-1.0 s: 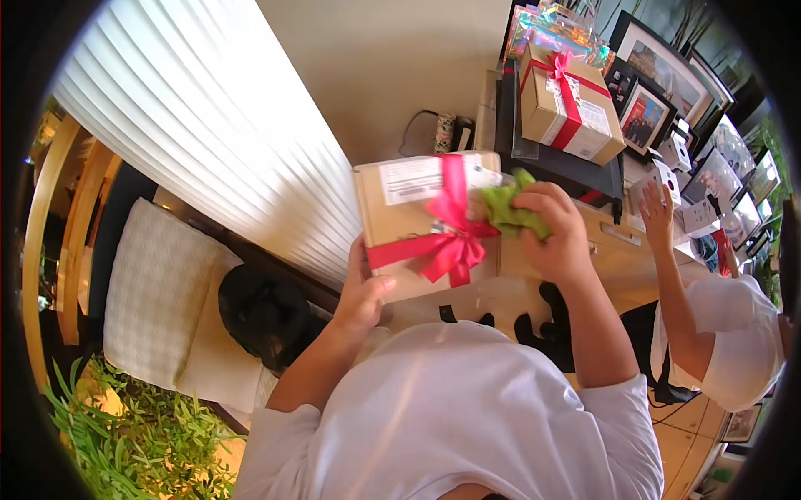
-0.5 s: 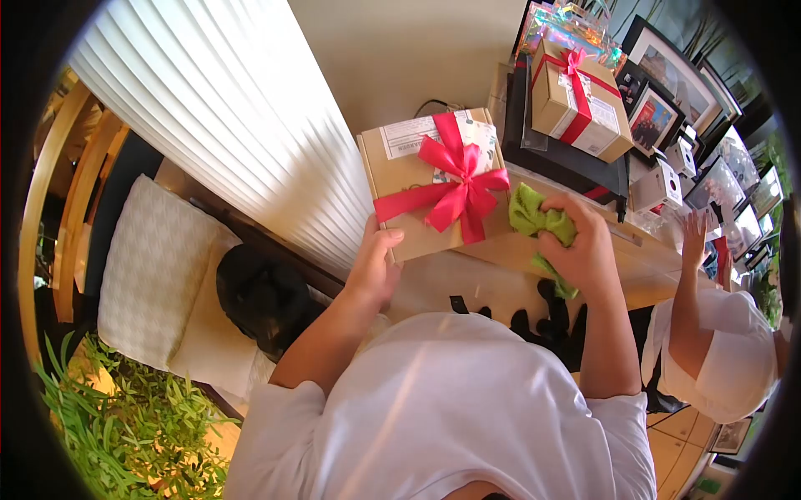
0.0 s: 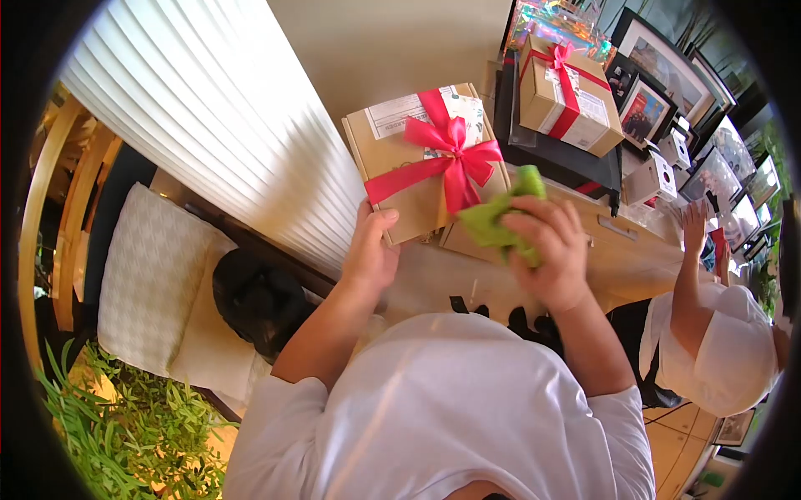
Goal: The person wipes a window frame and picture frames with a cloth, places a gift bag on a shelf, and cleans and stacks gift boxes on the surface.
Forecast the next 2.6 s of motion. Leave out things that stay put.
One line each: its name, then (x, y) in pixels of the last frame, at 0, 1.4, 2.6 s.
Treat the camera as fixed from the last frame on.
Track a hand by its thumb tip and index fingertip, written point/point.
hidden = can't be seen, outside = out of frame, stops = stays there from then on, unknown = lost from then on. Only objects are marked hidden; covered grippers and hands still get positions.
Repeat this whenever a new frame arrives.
cardboard gift box with red ribbon: (424, 164) (496, 157) (594, 59)
green cleaning cloth: (503, 219) (522, 294) (624, 144)
left hand: (384, 209)/(398, 186) (414, 182)/(458, 161) (560, 39)/(548, 45)
right hand: (515, 252)/(503, 227) (544, 223)/(530, 209) (624, 106)/(624, 93)

